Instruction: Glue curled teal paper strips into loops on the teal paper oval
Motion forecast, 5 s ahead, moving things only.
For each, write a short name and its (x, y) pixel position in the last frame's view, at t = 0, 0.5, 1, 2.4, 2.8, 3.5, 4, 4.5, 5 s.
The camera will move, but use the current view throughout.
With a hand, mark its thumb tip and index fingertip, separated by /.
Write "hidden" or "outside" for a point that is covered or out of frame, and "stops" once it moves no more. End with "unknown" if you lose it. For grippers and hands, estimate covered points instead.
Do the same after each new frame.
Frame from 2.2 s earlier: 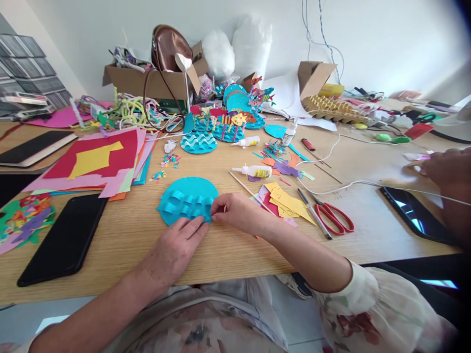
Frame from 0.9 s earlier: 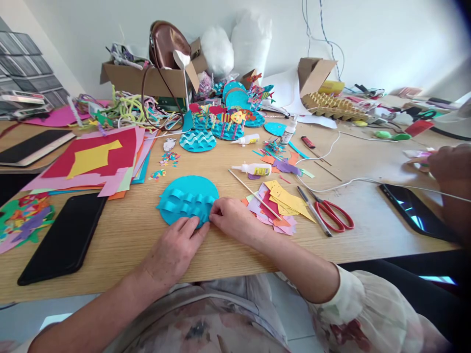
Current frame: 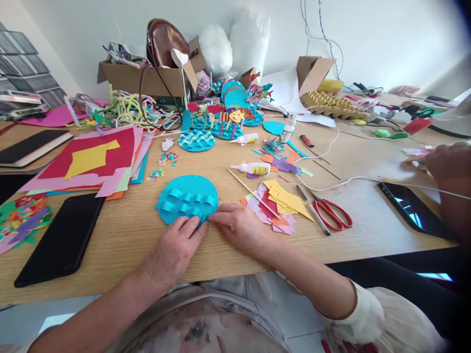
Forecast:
teal paper oval with loops: (188, 200) (188, 200) (188, 200) (188, 200) (188, 200) (188, 200) (188, 200) (180, 205) (191, 213)
left hand: (199, 234)/(207, 223) (198, 234)/(208, 222) (198, 235)/(208, 224) (192, 240)/(202, 230) (193, 241)/(202, 231) (185, 242)/(197, 229) (176, 214)/(192, 213) (164, 181)/(172, 177) (162, 200)/(174, 194)
right hand: (218, 221)/(210, 229) (216, 227)/(209, 228) (218, 222)/(207, 224) (214, 232)/(206, 226) (216, 231)/(205, 226) (220, 218)/(207, 216) (212, 214)/(203, 211) (198, 242)/(191, 239) (223, 220)/(216, 220)

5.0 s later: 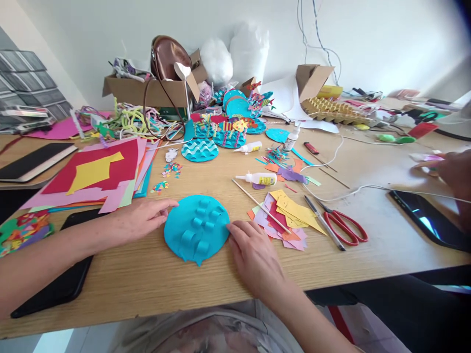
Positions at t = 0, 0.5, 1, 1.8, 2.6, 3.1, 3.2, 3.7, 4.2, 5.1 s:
left hand: (166, 215)/(178, 208) (207, 209)/(216, 211) (203, 204)/(214, 211) (204, 205)/(216, 214) (206, 206)/(218, 216) (206, 207)/(217, 217) (203, 205)/(218, 216) (209, 207)/(219, 214) (204, 207)/(218, 216) (179, 194)/(188, 188)
right hand: (231, 236)/(223, 236) (236, 220)/(224, 217) (232, 209)/(226, 212) (223, 212)/(217, 214) (226, 214)/(216, 218) (227, 214)/(218, 219) (228, 211)/(217, 214) (234, 209)/(224, 212) (236, 221)/(229, 227) (237, 217)/(228, 218)

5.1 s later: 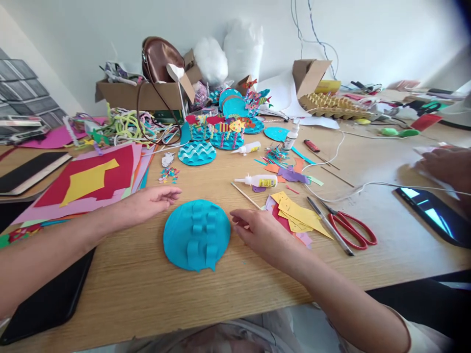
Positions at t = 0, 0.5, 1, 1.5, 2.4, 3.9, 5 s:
left hand: (176, 203)/(185, 194) (180, 210)/(189, 194) (191, 208)/(198, 196) (193, 209)/(201, 201) (209, 271)/(214, 272) (193, 294)/(216, 275) (196, 293)/(215, 276)
right hand: (237, 225)/(228, 225) (235, 236)/(221, 229) (234, 224)/(234, 224) (231, 224)/(233, 222) (246, 242)/(234, 246) (242, 267)/(230, 256) (245, 264)/(229, 253)

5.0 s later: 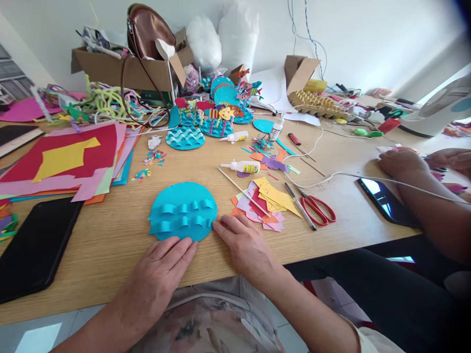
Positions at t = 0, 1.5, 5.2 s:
teal paper oval with loops: (183, 212) (184, 210) (182, 200)
left hand: (178, 259)/(197, 247) (160, 235)/(174, 193) (183, 155)/(189, 154)
right hand: (225, 237)/(212, 228) (204, 255)/(188, 251) unknown

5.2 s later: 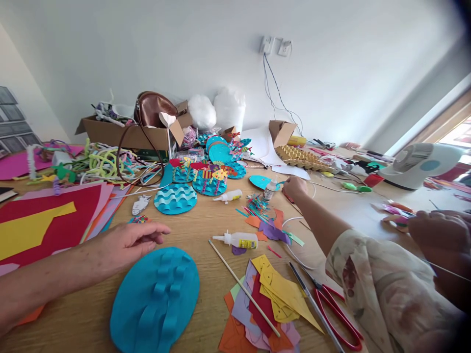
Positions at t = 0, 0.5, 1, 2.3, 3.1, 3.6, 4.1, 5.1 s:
teal-covered cardboard oval: (260, 181) (266, 177) (265, 159) (113, 279) (75, 289) (82, 296) (79, 300) (72, 308)
long teal paper strip: hidden (286, 168) (278, 131) hidden hidden hidden hidden hidden
left hand: (164, 246)/(173, 235) (181, 229)/(188, 220) (196, 200)/(200, 205) (95, 317)/(107, 279) outside/(48, 308) outside/(64, 316) unknown

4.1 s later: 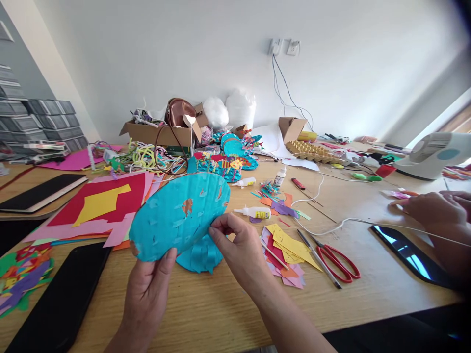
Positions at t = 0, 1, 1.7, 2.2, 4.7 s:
teal-covered cardboard oval: (178, 214) (179, 214) (167, 209) (193, 200) (274, 172)
long teal paper strip: (206, 233) (203, 234) (207, 241) (222, 268) hidden
right hand: (213, 231)/(211, 233) (209, 234)/(204, 238) (205, 244)/(205, 247) (206, 244)/(213, 235) (250, 239)/(242, 241)

